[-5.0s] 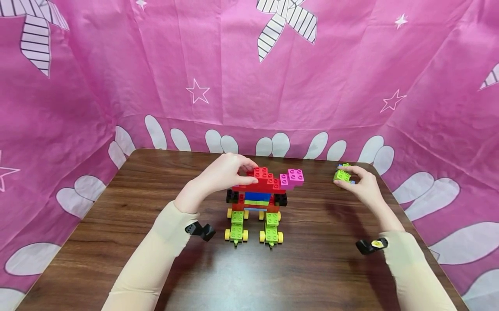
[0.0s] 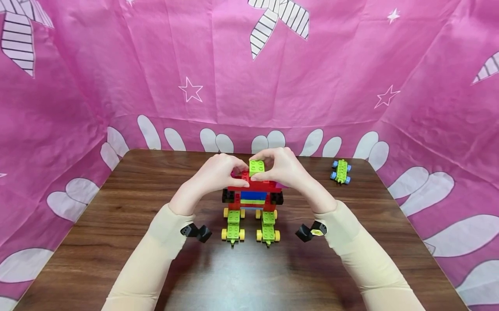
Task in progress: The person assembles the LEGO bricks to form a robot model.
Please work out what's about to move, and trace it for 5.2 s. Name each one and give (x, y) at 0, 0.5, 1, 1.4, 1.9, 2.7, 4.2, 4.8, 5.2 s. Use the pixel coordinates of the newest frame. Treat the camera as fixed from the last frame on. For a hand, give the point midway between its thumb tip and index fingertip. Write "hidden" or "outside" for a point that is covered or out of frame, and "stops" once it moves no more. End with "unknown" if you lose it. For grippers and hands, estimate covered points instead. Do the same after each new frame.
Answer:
right hand: (255, 170) (255, 170) (255, 170) (257, 168) (256, 169) (256, 170) (322, 141) (343, 157) (346, 166)

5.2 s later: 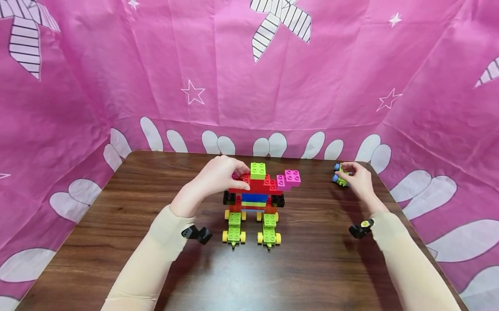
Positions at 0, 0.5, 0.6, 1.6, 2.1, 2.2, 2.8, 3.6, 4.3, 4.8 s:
green car base with blue wheels: (342, 175) (343, 174) (343, 173) (343, 172) (343, 171) (342, 171) (341, 175) (339, 181) (336, 179) (332, 180)
right hand: (348, 169) (352, 175) (352, 175) (352, 175) (351, 173) (351, 174) (350, 178) (348, 183) (345, 180) (341, 182)

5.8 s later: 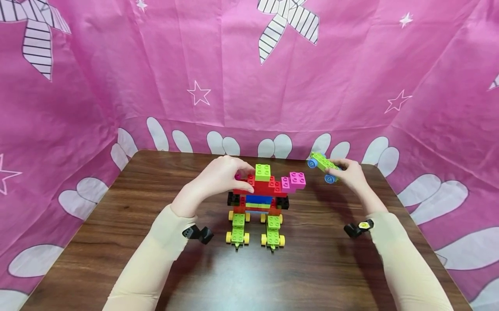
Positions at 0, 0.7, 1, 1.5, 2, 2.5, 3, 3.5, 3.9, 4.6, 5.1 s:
green car base with blue wheels: (324, 166) (303, 139) (288, 139) (272, 147) (268, 157) (266, 162) stops
left hand: (259, 182) (262, 140) (268, 129) (273, 137) (269, 154) (267, 160) (266, 162) stops
right hand: (335, 166) (309, 135) (294, 136) (277, 145) (271, 156) (270, 163) (270, 164) (269, 165) (268, 165) (268, 166) (274, 164)

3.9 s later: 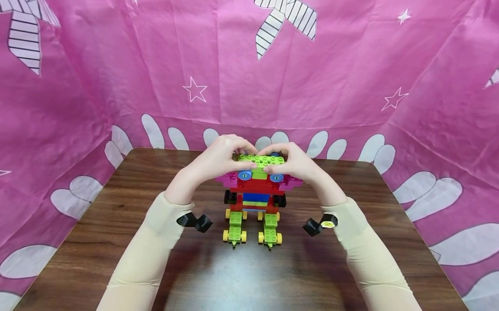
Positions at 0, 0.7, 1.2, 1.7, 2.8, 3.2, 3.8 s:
left hand: (262, 162) (262, 162) (262, 163) (263, 164) (263, 163) (262, 163) (253, 156)
right hand: (265, 163) (265, 164) (271, 162) (273, 163) (273, 163) (273, 162) (290, 156)

